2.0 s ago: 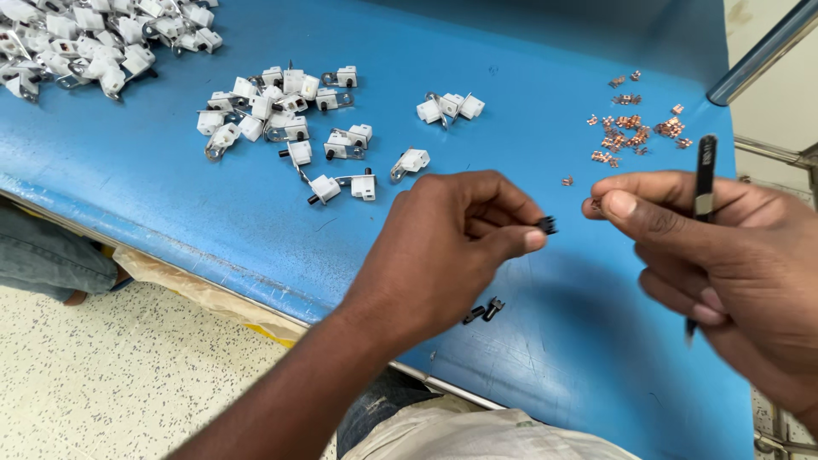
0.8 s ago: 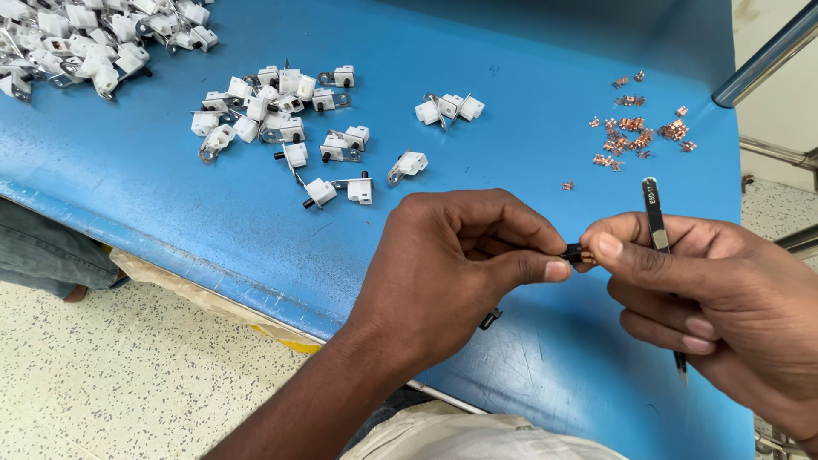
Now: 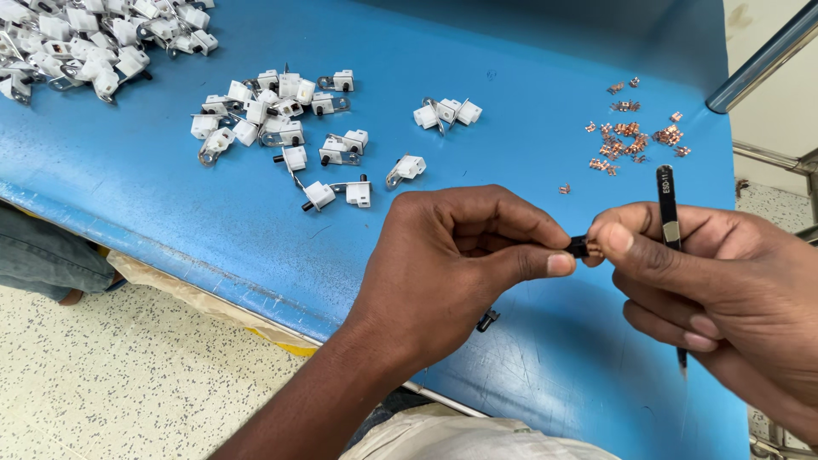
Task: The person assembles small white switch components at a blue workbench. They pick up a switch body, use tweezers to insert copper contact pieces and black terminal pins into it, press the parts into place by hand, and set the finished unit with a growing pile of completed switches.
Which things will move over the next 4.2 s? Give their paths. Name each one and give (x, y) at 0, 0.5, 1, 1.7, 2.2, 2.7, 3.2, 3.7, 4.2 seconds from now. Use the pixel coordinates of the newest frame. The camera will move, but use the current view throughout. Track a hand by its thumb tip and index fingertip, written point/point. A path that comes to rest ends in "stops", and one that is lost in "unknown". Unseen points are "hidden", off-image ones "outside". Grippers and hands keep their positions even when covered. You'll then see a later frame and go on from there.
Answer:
black tweezers: (672, 249) (671, 249) (667, 260) (649, 261) (652, 250) (665, 250) (685, 238) (717, 223) (662, 253)
black plastic pin: (576, 247) (577, 244) (560, 236) hidden hidden hidden (573, 209) (573, 218) (568, 226)
white switch with metal bracket: (408, 169) (408, 169) (408, 169) (390, 144) (384, 145) (375, 145) stops
white switch with metal bracket: (426, 116) (426, 116) (426, 116) (426, 116) (428, 111) (504, 167) (555, 228) (556, 235) (557, 240)
left hand: (560, 266)/(557, 251) (563, 262)/(559, 245) (557, 248)/(547, 239) (395, 163)/(400, 143) (445, 129)/(406, 122) (516, 193)/(502, 149) (592, 260)/(555, 227) (590, 272)/(557, 230) (586, 273)/(554, 234)
right hand: (625, 229)/(603, 262) (614, 231)/(595, 252) (591, 245)/(582, 237) (586, 264)/(609, 267) (594, 265)/(614, 268) (594, 250)/(605, 251) (592, 220)/(594, 191) (613, 217)/(618, 203) (676, 190)/(656, 202)

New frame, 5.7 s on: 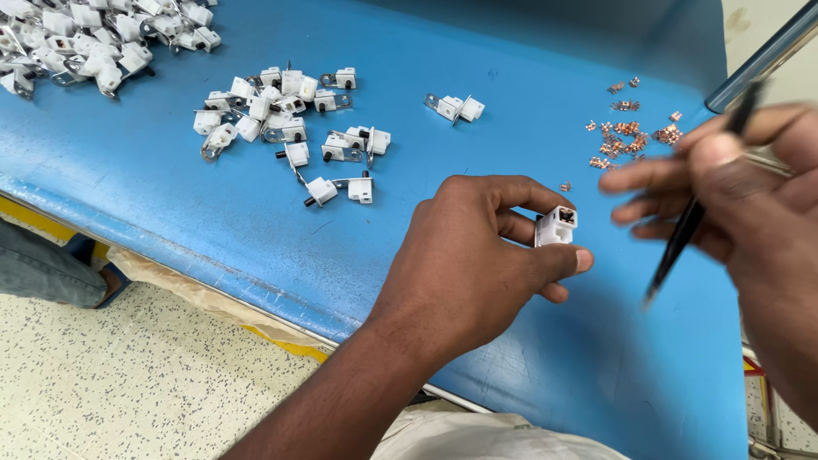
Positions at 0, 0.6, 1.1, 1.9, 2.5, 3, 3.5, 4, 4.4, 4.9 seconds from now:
black tweezers: (697, 204) (713, 170) (696, 189) (615, 209) (674, 231) (650, 259) (644, 277) (643, 260) (642, 262) (715, 215)
black plastic pin: (565, 215) (596, 217) hidden hidden hidden hidden hidden hidden hidden hidden
white switch with metal bracket: (555, 227) (584, 228) (584, 242) (413, 197) stops
white switch with metal bracket: (449, 107) (449, 107) (449, 107) (449, 107) (449, 107) (449, 107) (449, 107) (449, 107) (447, 116) (530, 184)
black plastic pin: (459, 294) (459, 294) (459, 294) (459, 294) hidden hidden hidden (581, 255) (579, 257) (596, 192)
small copper contact: (565, 187) (565, 187) (565, 187) (567, 214) (569, 234) (567, 273) hidden hidden hidden hidden
left hand: (579, 266)/(555, 221) (613, 265)/(591, 230) (612, 281)/(589, 245) (433, 314)/(479, 292) (514, 253)/(526, 258) (541, 282)/(527, 265) (531, 252)/(507, 263) (448, 95)/(443, 79) (443, 133)/(431, 117) (534, 198)/(537, 180)
right hand: (727, 135)/(676, 160) outside/(674, 149) (765, 108)/(637, 167) (570, 216)/(573, 209) (594, 227)/(584, 229) (587, 263)/(568, 279) (567, 270)/(552, 267) (586, 256)/(597, 251) (589, 260)/(596, 260) (614, 192)/(607, 200)

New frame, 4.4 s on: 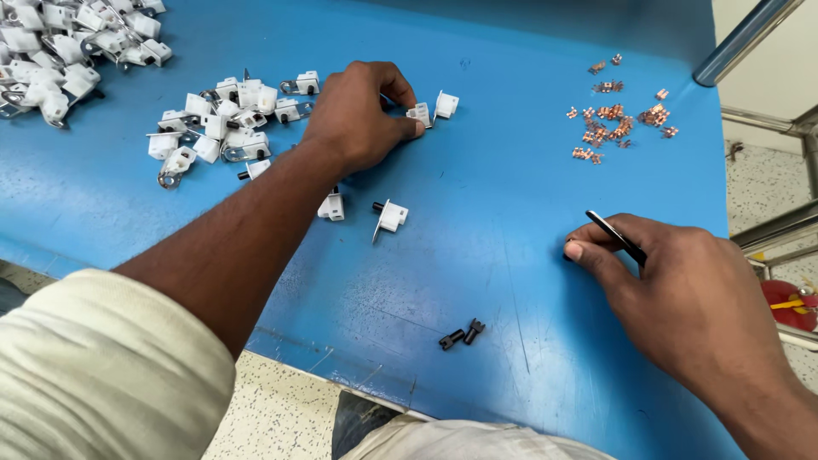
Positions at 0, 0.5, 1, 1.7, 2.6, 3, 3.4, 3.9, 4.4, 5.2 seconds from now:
black tweezers: (634, 252) (706, 208) (711, 214) (698, 147) (665, 170) (613, 138) (588, 203) (611, 209) (610, 197) (646, 203)
white switch with metal bracket: (419, 115) (493, 213) (542, 239) (551, 254) (445, 210) (399, 194) stops
white switch with metal bracket: (446, 105) (446, 105) (446, 105) (446, 105) (446, 105) (446, 105) (451, 103) (453, 152) stops
black plastic pin: (567, 254) (581, 188) (583, 199) (585, 219) hidden hidden hidden hidden hidden hidden
black plastic pin: (451, 339) (451, 339) (451, 339) (451, 339) (451, 339) (451, 339) (451, 339) (463, 321) (475, 304) (524, 242)
left hand: (421, 129)/(407, 112) (514, 203)/(517, 182) (561, 234)/(548, 221) (575, 251)/(566, 232) (435, 217)/(451, 192) (398, 210)/(414, 170) (456, 121)/(451, 96) (479, 304)/(488, 267) (473, 313)/(465, 311) (509, 215)/(518, 238)
right hand: (579, 254)/(588, 252) (598, 189)/(593, 194) (606, 209)/(609, 201) (808, 99)/(695, 137) (656, 158)/(652, 148) (589, 161)/(591, 156) (557, 220)/(563, 213) (563, 221)/(570, 202) (564, 215)/(576, 198) (569, 208)/(571, 195)

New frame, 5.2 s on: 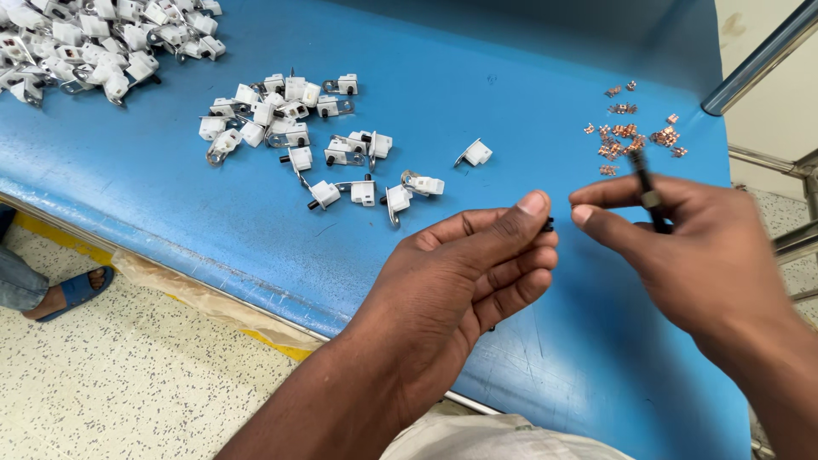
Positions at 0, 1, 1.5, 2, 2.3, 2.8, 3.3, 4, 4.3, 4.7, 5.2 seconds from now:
black tweezers: (656, 213) (662, 240) (649, 265) (728, 225) (717, 227) (681, 207) (701, 156) (676, 233) (637, 253) (636, 250) (627, 227)
white switch with metal bracket: (477, 153) (477, 153) (541, 167) (561, 232) (566, 229) (562, 234) (571, 236) (498, 223) (435, 129) (434, 149) (434, 149)
black plastic pin: (547, 225) (584, 249) (584, 233) (583, 212) (580, 211) (569, 225) (583, 227) hidden hidden hidden hidden
left hand: (533, 204)/(538, 230) (495, 179)/(494, 154) (550, 173)/(540, 169) (589, 262)/(572, 237) (601, 257)/(576, 231) (580, 267)/(560, 239) (596, 272)/(570, 244) (495, 252)/(496, 220) (448, 158)/(443, 126) (430, 169)/(415, 144) (412, 205)/(384, 246)
right hand: (583, 215)/(584, 204) (597, 258)/(602, 244) (588, 272)/(594, 251) (606, 215)/(616, 182) (599, 222)/(608, 185) (675, 182)/(665, 183) (719, 138)/(688, 132) (679, 203)/(672, 207) (630, 229)/(620, 233) (628, 232)/(623, 228) (614, 224)/(616, 226)

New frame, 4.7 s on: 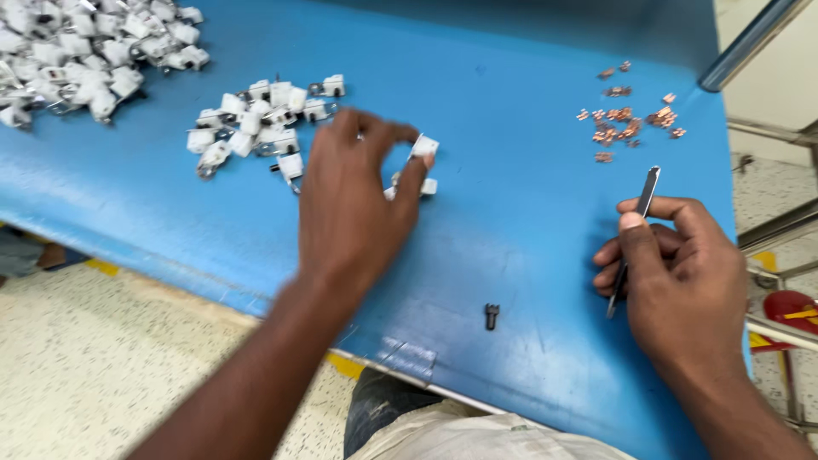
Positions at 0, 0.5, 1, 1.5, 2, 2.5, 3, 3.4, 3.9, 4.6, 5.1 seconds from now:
black tweezers: (634, 239) (624, 216) (619, 231) (609, 230) (599, 228) (588, 226) hidden hidden hidden hidden hidden
bunch of white switches: hidden (346, 176) (346, 176) (346, 176) (334, 154) (351, 155) (347, 151) (209, 77) outside hidden hidden
bunch of white switches: (256, 121) (256, 121) (256, 121) (256, 121) (256, 121) (256, 121) (256, 121) (256, 121) (256, 121) (256, 121) (300, 122)
left hand: (423, 167)/(406, 143) (407, 205)/(381, 248) (410, 209)/(386, 249) (362, 239)/(328, 135) (384, 227)/(376, 171) (388, 223)/(393, 176) (382, 215)/(389, 163) (287, 156)/(297, 100) outside (121, 112)/(146, 82) (306, 209)/(282, 107)
right hand: (627, 218)/(623, 214) (613, 211)/(615, 212) (602, 226)/(613, 206) (436, 248)/(471, 120) (389, 228)/(396, 145) (400, 217)/(421, 167) (419, 213)/(429, 164) (336, 162)/(352, 105) outside (431, 167)/(470, 161) (396, 168)/(403, 72)

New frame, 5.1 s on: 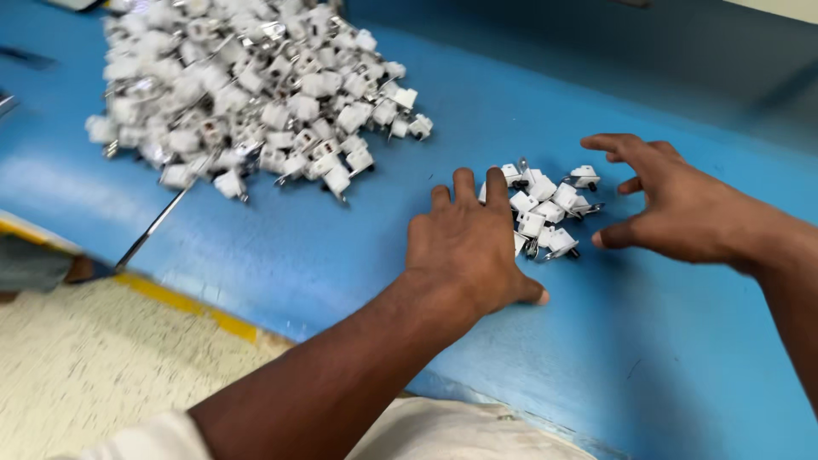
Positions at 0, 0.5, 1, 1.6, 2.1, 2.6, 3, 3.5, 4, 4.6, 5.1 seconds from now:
bunch of white switches: (539, 211) (529, 216) (528, 220) (530, 224) (541, 224) (542, 231) (546, 234) (552, 239) outside hidden hidden
left hand: (540, 305)/(486, 180) (510, 275)/(489, 171) (514, 281)/(498, 193) (497, 273)/(501, 198) (508, 268)/(512, 205) (509, 259)/(515, 214) (519, 261)/(516, 219) (511, 263)/(513, 232) (290, 31)/outside (170, 63)/(141, 31) (496, 220)/(490, 227)
right hand: (588, 249)/(591, 146) (552, 269)/(521, 187) (540, 269)/(517, 189) (540, 273)/(524, 199) (534, 272)/(529, 226) (547, 280)/(536, 228) (531, 276)/(531, 233) (547, 276)/(545, 234) (297, 19)/outside (519, 127)/(527, 93) (520, 210)/(517, 187)

